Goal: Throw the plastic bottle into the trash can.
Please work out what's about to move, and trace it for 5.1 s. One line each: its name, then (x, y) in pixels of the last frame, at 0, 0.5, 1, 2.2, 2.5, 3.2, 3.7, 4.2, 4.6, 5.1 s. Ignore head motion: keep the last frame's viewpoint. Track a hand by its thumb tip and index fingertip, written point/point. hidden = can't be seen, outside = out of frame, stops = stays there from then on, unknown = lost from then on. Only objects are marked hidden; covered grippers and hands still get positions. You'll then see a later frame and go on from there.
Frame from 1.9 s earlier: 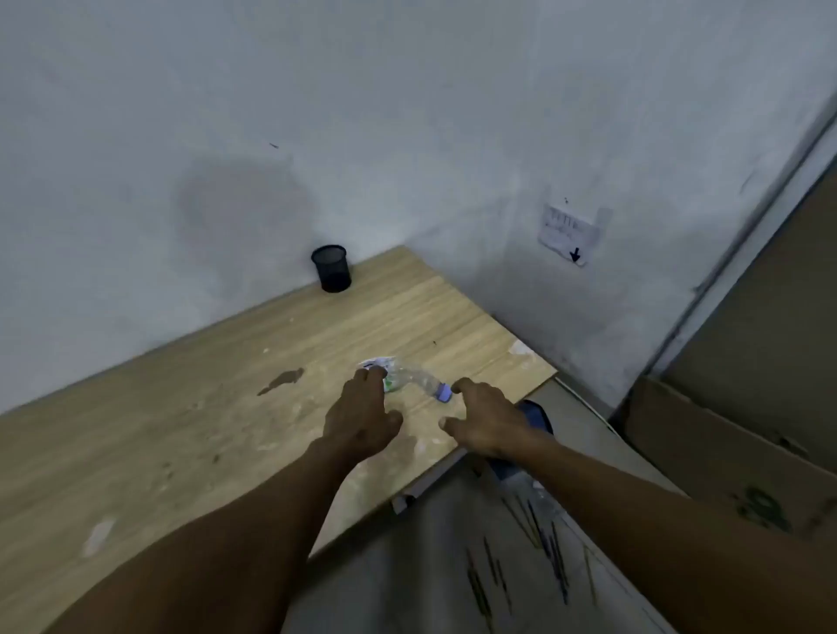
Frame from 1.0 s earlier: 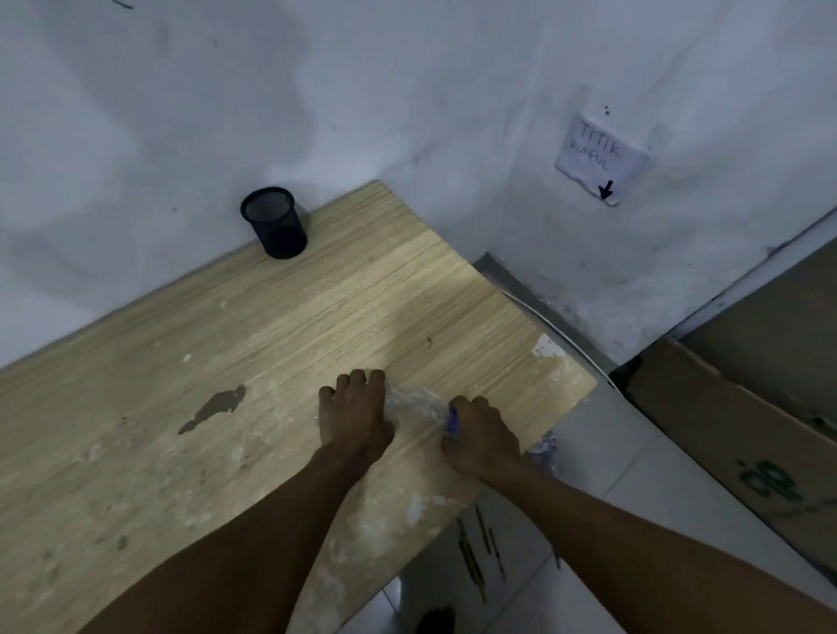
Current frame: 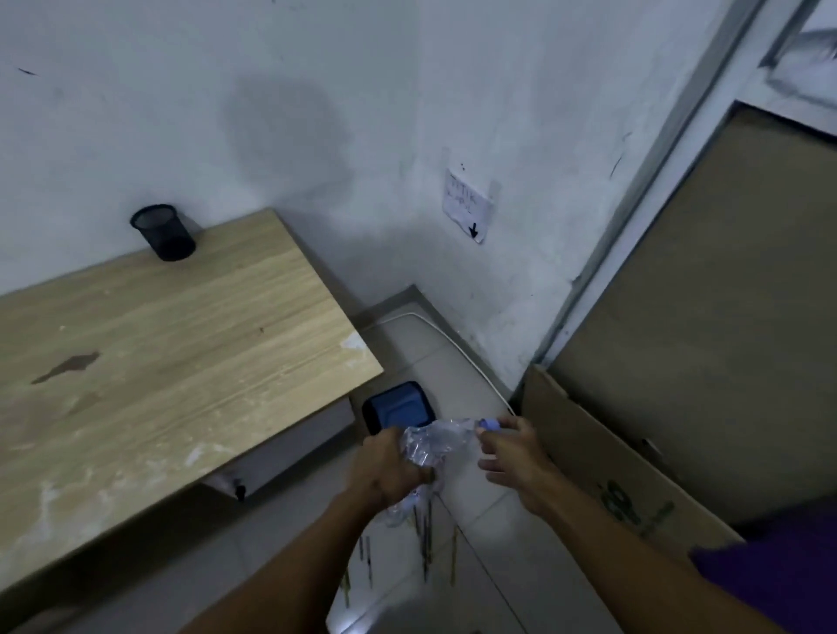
crushed clear plastic bottle with green label: (438, 441) (484, 423) (498, 427) (421, 426) (418, 419) (413, 432) hidden hidden hidden hidden
left hand: (442, 470)/(419, 447) (487, 452)/(456, 430) (499, 458)/(467, 442) (398, 430)/(393, 423) (393, 432)/(391, 425) (397, 448)/(394, 436) (396, 447)/(392, 434) (398, 448)/(393, 429) (398, 450)/(394, 434) (404, 441)/(398, 438)
right hand: (474, 429)/(486, 425) (516, 414)/(518, 412) (520, 418)/(517, 420) (442, 416)/(443, 412) (438, 419)/(442, 411) (416, 433)/(416, 425) (410, 430)/(412, 429) (442, 443)/(443, 443) (425, 458)/(436, 447) (440, 458)/(442, 440)

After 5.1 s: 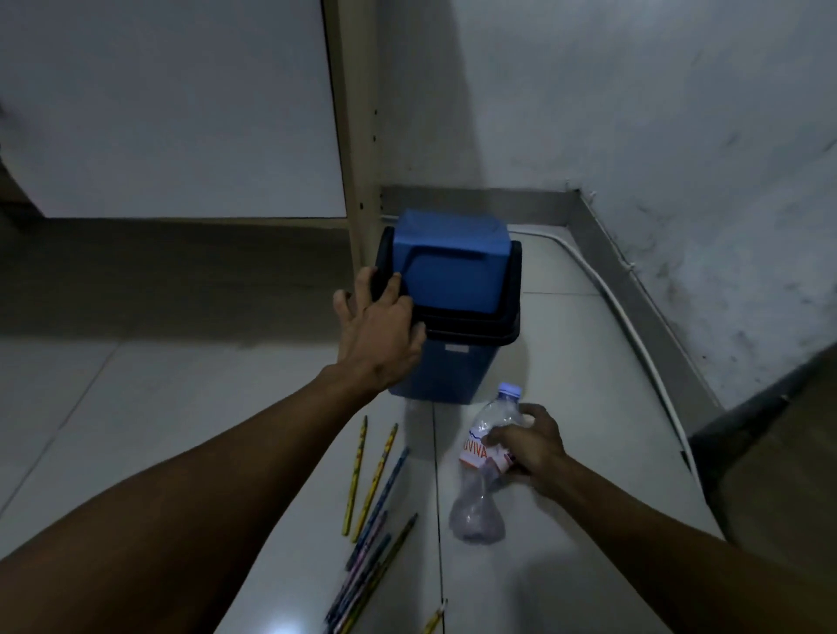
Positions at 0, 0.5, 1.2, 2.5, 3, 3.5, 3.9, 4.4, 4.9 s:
clear plastic bottle with red and white label: (487, 460) (507, 354) (469, 269) hidden hidden hidden hidden hidden hidden
blue swing-lid trash can: (451, 307) (444, 314) (440, 300) (444, 285) (446, 284) (446, 285) (449, 291) (461, 300) (457, 306)
left hand: (422, 326)/(414, 317) (405, 277)/(398, 242) (399, 265)/(405, 209) (403, 266)/(404, 211) (404, 266)/(403, 213) (403, 258)/(402, 213) (401, 259)/(403, 212) (419, 271)/(418, 217) (427, 278)/(425, 219)
right hand: (484, 440)/(507, 413) (528, 352)/(532, 301) (487, 288)/(476, 240) (423, 309)/(412, 309) (407, 309)/(406, 309) (415, 309)/(415, 304) (404, 295)/(413, 294) (436, 328)/(441, 320) (448, 306)/(459, 293)

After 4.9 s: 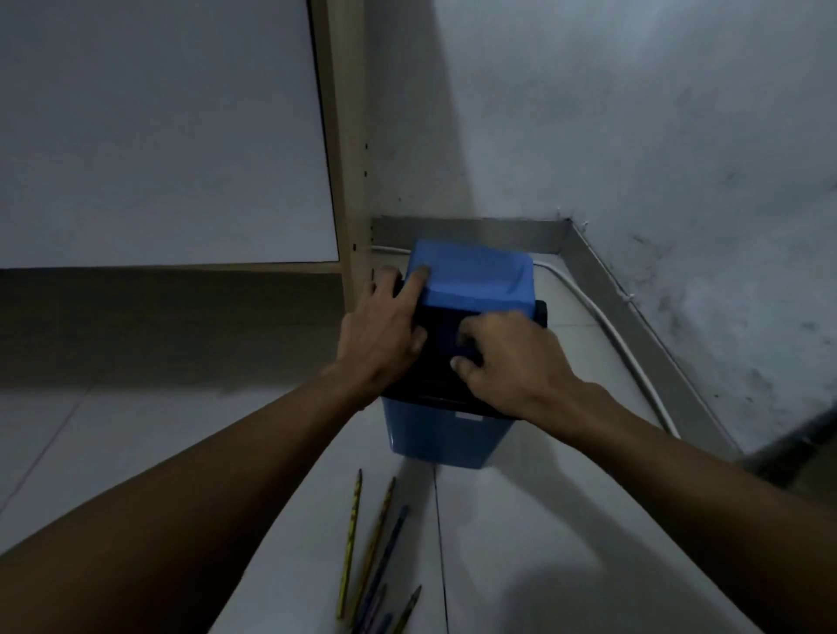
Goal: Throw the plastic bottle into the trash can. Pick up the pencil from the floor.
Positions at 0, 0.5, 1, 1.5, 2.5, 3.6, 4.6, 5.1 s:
blue swing-lid trash can: (460, 356) (458, 374) (457, 364) (445, 385) (373, 411) stops
bunch of yellow and pink pencils: hidden hidden hidden outside (133, 615) (97, 618) (169, 581) (149, 561)
left hand: (426, 324)/(423, 262) (421, 349)/(408, 304) (418, 354)/(406, 300) (359, 412)/(319, 332) (145, 574)/(131, 592) (135, 546)/(122, 560) (221, 539)/(199, 543) (185, 520)/(183, 518)
right hand: (451, 357)/(463, 343) (484, 360)/(517, 280) (487, 351)/(530, 269) (462, 422)/(472, 384) (258, 546)/(258, 529) (223, 548)/(213, 547) (299, 532)/(288, 540) (276, 538)/(272, 542)

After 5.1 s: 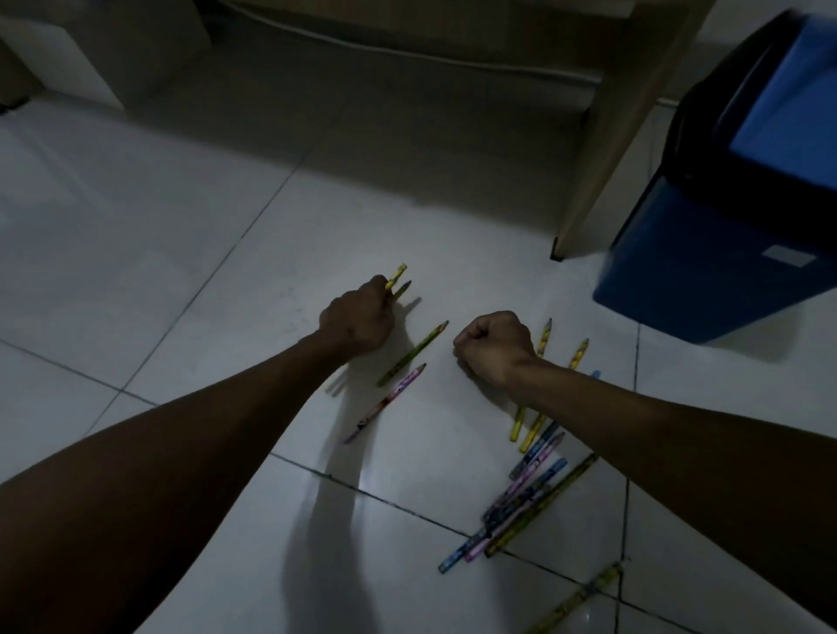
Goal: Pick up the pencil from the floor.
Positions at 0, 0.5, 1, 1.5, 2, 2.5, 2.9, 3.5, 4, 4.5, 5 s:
bunch of yellow and pink pencils: (373, 314) (326, 339) (365, 322) (316, 365) (374, 366) (447, 369) (430, 381) (476, 399) (454, 386) (470, 386) (535, 398)
green pencil: (413, 353) (412, 354) (380, 338) hidden hidden hidden hidden hidden hidden hidden hidden
pink pencil: (385, 403) (385, 403) (385, 403) (385, 403) (427, 376) hidden hidden hidden hidden hidden hidden
yellow pencil: (530, 382) (530, 382) (530, 382) (530, 382) (530, 382) (530, 382) (526, 377) (488, 403) (447, 381) hidden hidden
yellow pencil: (553, 396) (553, 396) (553, 396) (553, 396) (553, 396) (553, 396) (553, 396) (553, 396) (540, 403) (576, 372) (684, 485)
left hand: (386, 299)/(382, 299) (367, 308)/(362, 329) (435, 316)/(399, 337) (363, 322)/(362, 344) (437, 391)/(415, 384) (474, 324)/(464, 351) (461, 327)/(435, 347) (497, 347)/(501, 374) (469, 328)/(464, 351) (488, 330)/(474, 349) (577, 385)/(544, 385)
right hand: (464, 348)/(458, 351) (454, 332)/(443, 322) (427, 331)/(415, 331) (420, 376)/(414, 354) (440, 385)/(439, 380) (543, 366)/(559, 371) (520, 362)/(530, 369) (542, 403)/(552, 414) (568, 349)/(582, 352) (613, 323)/(603, 337) (622, 430)/(634, 444)

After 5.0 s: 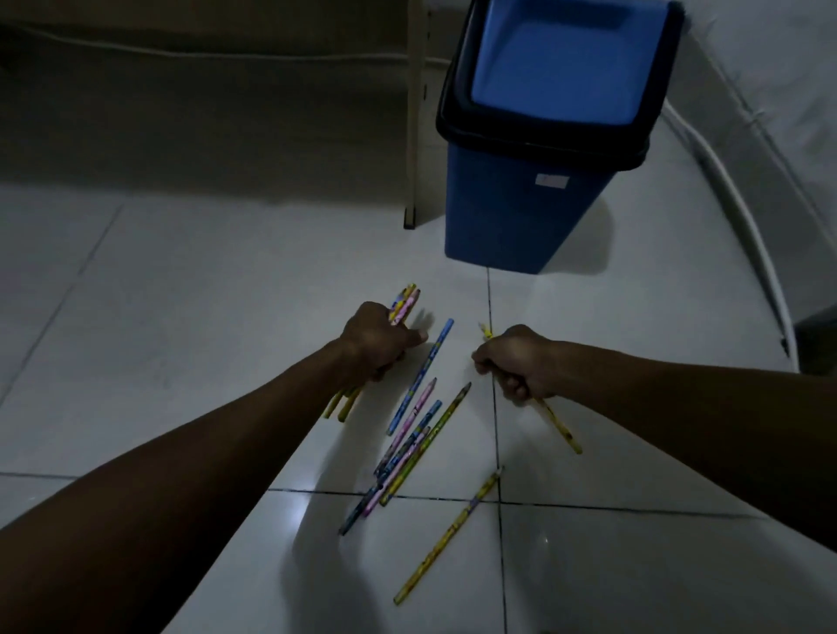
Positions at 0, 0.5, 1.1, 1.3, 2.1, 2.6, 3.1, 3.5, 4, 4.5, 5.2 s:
bunch of yellow and pink pencils: (374, 350) (418, 333) (384, 311) (364, 337) (380, 378) (346, 387) (387, 427) (459, 465) (448, 425) (442, 397) (412, 427)
bunch of yellow and blue pencils: hidden hidden hidden (506, 352) (543, 416) (514, 424) (534, 430) (561, 438) (557, 469) (533, 446) (530, 453)
yellow pencil: (531, 390) (546, 389) (494, 342) (519, 357) hidden hidden hidden hidden hidden hidden hidden
blue patterned pencil: (420, 376) (420, 378) (437, 332) (487, 348) hidden hidden hidden hidden hidden hidden hidden
yellow-green pencil: (426, 443) (426, 443) (426, 443) (426, 443) (426, 443) (426, 457) (485, 453) hidden hidden hidden hidden
yellow patterned pencil: (447, 536) (447, 536) (447, 536) (447, 536) (447, 536) (447, 536) (447, 536) (442, 546) (493, 482) (526, 434) hidden
blue patterned pencil: (390, 468) (390, 468) (390, 468) (390, 468) (390, 468) (390, 468) (390, 468) (390, 468) (390, 468) (390, 468) (373, 495)
left hand: (430, 332)/(406, 340) (446, 342)/(422, 328) (438, 300)/(423, 321) (414, 331)/(400, 341) (410, 355)/(406, 374) (370, 352)/(374, 366) (443, 416)/(420, 428) (503, 490)/(471, 481) (500, 417)/(486, 426) (498, 352)/(487, 382) (435, 434)/(411, 416)
right hand: (479, 361)/(486, 368) (493, 354)/(503, 361) (446, 280)/(440, 289) (490, 282)/(483, 305) (480, 388)/(499, 396) (453, 406)/(465, 401) (499, 385)/(500, 404) (553, 390)/(541, 391) (524, 391)/(524, 410) (501, 375)/(498, 397) (505, 384)/(510, 397)

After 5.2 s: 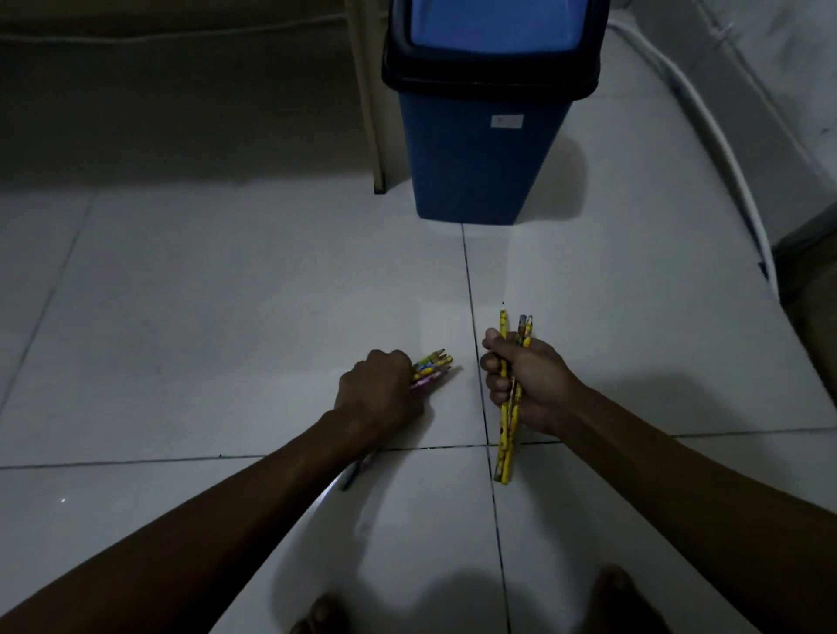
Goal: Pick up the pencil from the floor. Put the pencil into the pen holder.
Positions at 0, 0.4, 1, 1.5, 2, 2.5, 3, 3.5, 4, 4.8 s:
bunch of yellow and pink pencils: (399, 386) (382, 372) (362, 309) (349, 185) outside hidden hidden hidden hidden hidden
bunch of yellow and blue pencils: (511, 396) (504, 401) (495, 357) (521, 267) (592, 90) hidden hidden hidden hidden hidden
blue patterned pencil: (366, 451) (394, 425) (439, 303) (452, 160) hidden hidden hidden hidden hidden hidden
left hand: (422, 389)/(397, 375) (412, 362)/(393, 375) (406, 273)/(410, 282) (377, 123)/(378, 125) outside unknown
right hand: (483, 333)/(488, 345) (470, 346)/(471, 352) (435, 313)/(433, 328) (441, 225)/(437, 242) outside/(441, 52) unknown

